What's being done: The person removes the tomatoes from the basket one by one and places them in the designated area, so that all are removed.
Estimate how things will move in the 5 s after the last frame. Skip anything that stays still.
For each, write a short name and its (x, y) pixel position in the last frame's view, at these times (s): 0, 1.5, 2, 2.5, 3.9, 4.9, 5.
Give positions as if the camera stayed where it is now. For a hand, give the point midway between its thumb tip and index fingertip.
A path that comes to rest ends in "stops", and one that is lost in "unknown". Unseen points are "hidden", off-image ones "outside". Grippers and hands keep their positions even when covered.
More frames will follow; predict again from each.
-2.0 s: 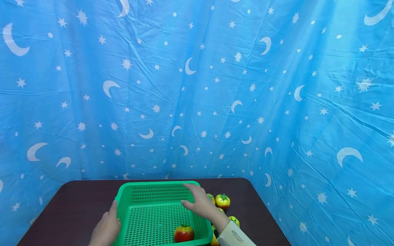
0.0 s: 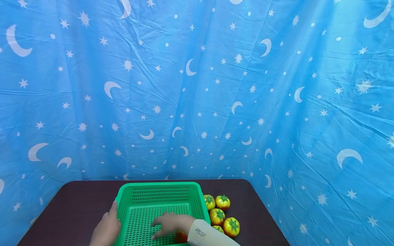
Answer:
red and yellow tomato: (182, 236) (182, 236) hidden hidden hidden (197, 202) (199, 201)
right hand: (146, 234) (168, 241) unknown

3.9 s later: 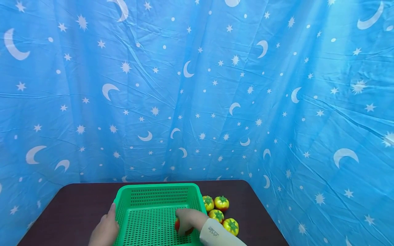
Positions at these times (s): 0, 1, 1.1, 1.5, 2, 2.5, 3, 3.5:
red and yellow tomato: hidden (195, 203) (197, 202) (204, 199) (212, 201) (219, 211) (221, 221) (222, 229)

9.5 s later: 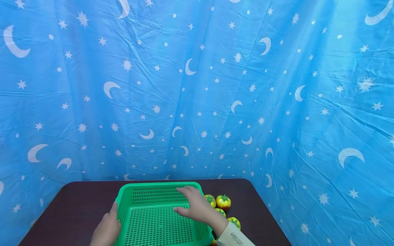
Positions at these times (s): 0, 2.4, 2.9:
right hand: (170, 200) (166, 243) (148, 230)

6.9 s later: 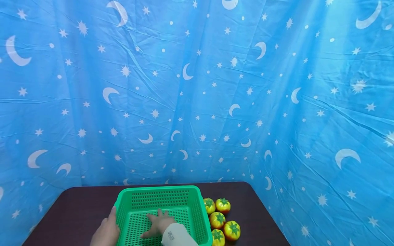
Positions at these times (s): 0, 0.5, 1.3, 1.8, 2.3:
right hand: (138, 227) (151, 226) (145, 234) outside outside

